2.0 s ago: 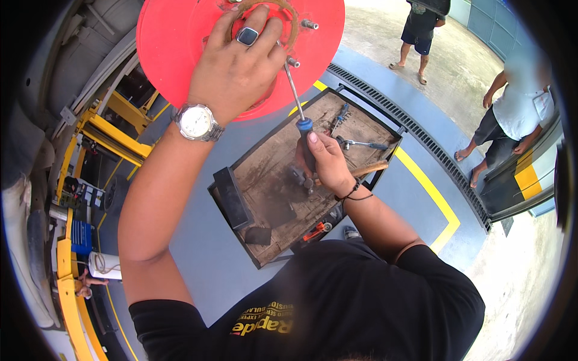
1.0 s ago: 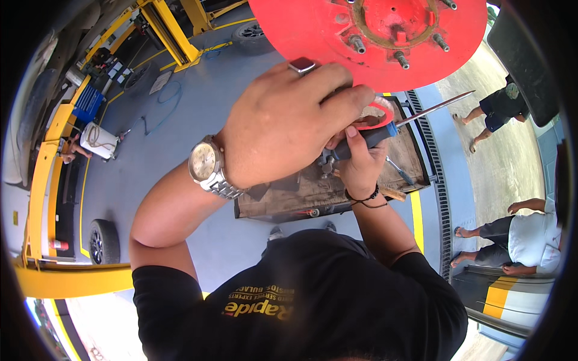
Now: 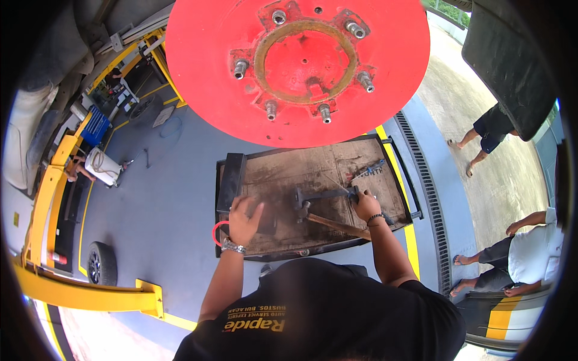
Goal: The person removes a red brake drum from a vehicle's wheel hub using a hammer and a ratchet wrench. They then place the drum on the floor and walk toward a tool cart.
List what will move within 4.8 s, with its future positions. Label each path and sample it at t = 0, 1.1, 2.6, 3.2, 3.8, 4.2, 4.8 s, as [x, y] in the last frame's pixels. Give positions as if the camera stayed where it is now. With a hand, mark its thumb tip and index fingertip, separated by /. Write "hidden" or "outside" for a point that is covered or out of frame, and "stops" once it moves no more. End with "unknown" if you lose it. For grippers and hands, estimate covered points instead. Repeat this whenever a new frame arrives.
red brake drum: [300, 61] [289, 79] [290, 48] [275, 55] [263, 48] [285, 55] [281, 48]
wooden-handled ball-peen hammer: [334, 225] [334, 225] [279, 185] [279, 185] [293, 323] [307, 307] [293, 219]
left hand: [260, 206]/[253, 199] [141, 87]/[176, 52] [250, 34]/outside outside outside outside [200, 22]/outside
right hand: [354, 202]/[356, 195] [424, 75]/[410, 45] [288, 166]/[284, 175] [288, 161]/[284, 168] [310, 346]/[304, 333] [331, 302]/[322, 298] [314, 190]/[320, 195]

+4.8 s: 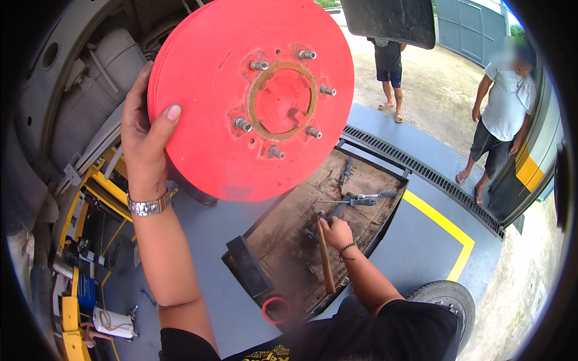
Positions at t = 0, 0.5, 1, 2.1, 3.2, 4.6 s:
red brake drum: [253, 99] [256, 88] [257, 87] [253, 94] [256, 96] [255, 101]
left hand: [180, 98]/[154, 65] [163, 148]/[145, 119] [163, 162]/[150, 138] [162, 177]/[177, 159] [163, 170]/[180, 158] [147, 60]/[136, 100]
right hand: [323, 218]/[329, 219] [360, 120]/[336, 101] [367, 99]/[350, 84] [310, 21]/[308, 37] [317, 18]/[313, 37] [343, 57]/[318, 68]

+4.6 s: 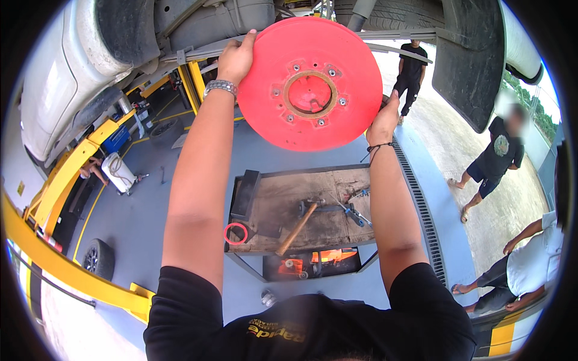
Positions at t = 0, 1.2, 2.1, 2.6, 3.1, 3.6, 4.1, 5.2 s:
red brake drum: [310, 86] [316, 88] [309, 83] [313, 87] [319, 87] [315, 84] [321, 191] [341, 206]
left hand: [256, 30]/[244, 45] [244, 83]/[250, 81] [247, 133]/[255, 116] [242, 59]/[245, 69] [261, 60]/[250, 69] [258, 70]/[247, 74] [282, 212]/[257, 167] [308, 224]/[298, 204]
right hand: [395, 93]/[376, 91] [400, 102]/[387, 97] [394, 65]/[384, 56] [393, 87]/[384, 90] [393, 81]/[387, 96] [402, 95]/[388, 100] [409, 217]/[400, 198] [364, 181]/[362, 175]

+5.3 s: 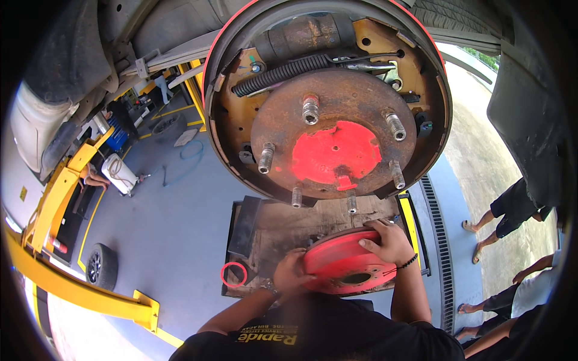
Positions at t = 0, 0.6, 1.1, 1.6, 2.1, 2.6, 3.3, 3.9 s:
left hand: [310, 273]/[304, 252] [272, 64]/[259, 27] [266, 57]/[257, 38] [262, 54]/[257, 37] [266, 59]/[262, 37] [300, 52]/[300, 14] [380, 43]/[342, 19] [378, 43]/[347, 18]
right hand: [367, 242]/[371, 225] [362, 239]/[368, 228] [361, 240]/[367, 231] [360, 239]/[367, 229] [359, 238]/[365, 228] [357, 237]/[363, 228] [354, 233]/[362, 225] [359, 235]/[364, 229]

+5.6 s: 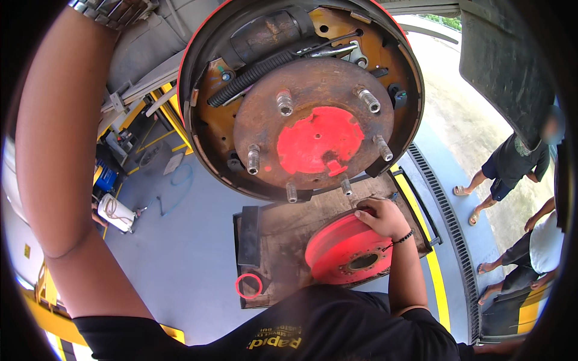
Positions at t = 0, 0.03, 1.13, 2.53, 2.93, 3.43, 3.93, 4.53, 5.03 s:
red brake drum: [350, 249] [348, 249] [355, 247] [375, 251] [368, 245] [371, 243] [349, 272] outside outside
red plastic hub ring: [248, 286] [248, 286] [248, 286] [249, 283] [249, 285] [204, 294] [190, 286] [178, 277] [178, 305]
left hand: outside outside [306, 265]/[304, 254] [268, 289]/[259, 279] [262, 296]/[257, 281] [224, 301]/[211, 297] [216, 323]/[210, 321] [186, 281]/[182, 280] [182, 304]/[174, 301]
right hand: [358, 214]/[361, 208] [356, 215]/[360, 209] [360, 208]/[363, 203] [397, 255]/[376, 244] [388, 247]/[372, 235] [397, 234]/[380, 223] [369, 259]/[349, 247] outside outside

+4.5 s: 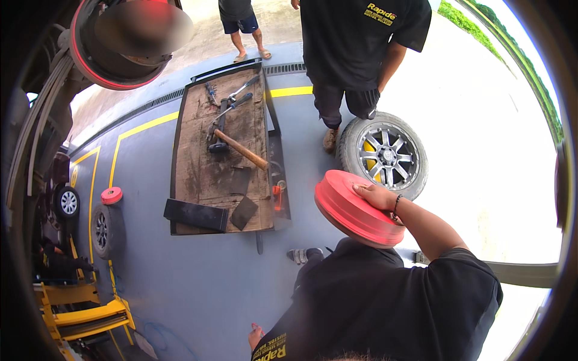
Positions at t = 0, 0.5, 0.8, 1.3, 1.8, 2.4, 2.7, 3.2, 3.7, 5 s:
red brake drum: [359, 208] [402, 259] [402, 256] [388, 233] [384, 233] [390, 223] [393, 220] [388, 219] [388, 219] hidden
red plastic hub ring: [256, 329] [294, 333] [288, 303] [275, 278] [294, 250] [404, 199] [403, 203] [401, 203] hidden hidden
left hand: [263, 324]/[264, 330] [296, 331]/[293, 341] [290, 307]/[278, 309] [276, 287]/[263, 282] [295, 261]/[284, 256] [396, 213]/[398, 199] [393, 216]/[394, 200] [340, 237]/[328, 243] [376, 202]/[372, 201] [253, 191]/[235, 189]
right hand: [353, 186]/[354, 188] [407, 235]/[407, 239] [418, 236]/[410, 240] [407, 231]/[401, 226] [402, 230]/[397, 224] [399, 224]/[388, 228] [386, 266]/[379, 272] [412, 292]/[407, 298] [420, 166]/[394, 169] [255, 115]/[262, 122]

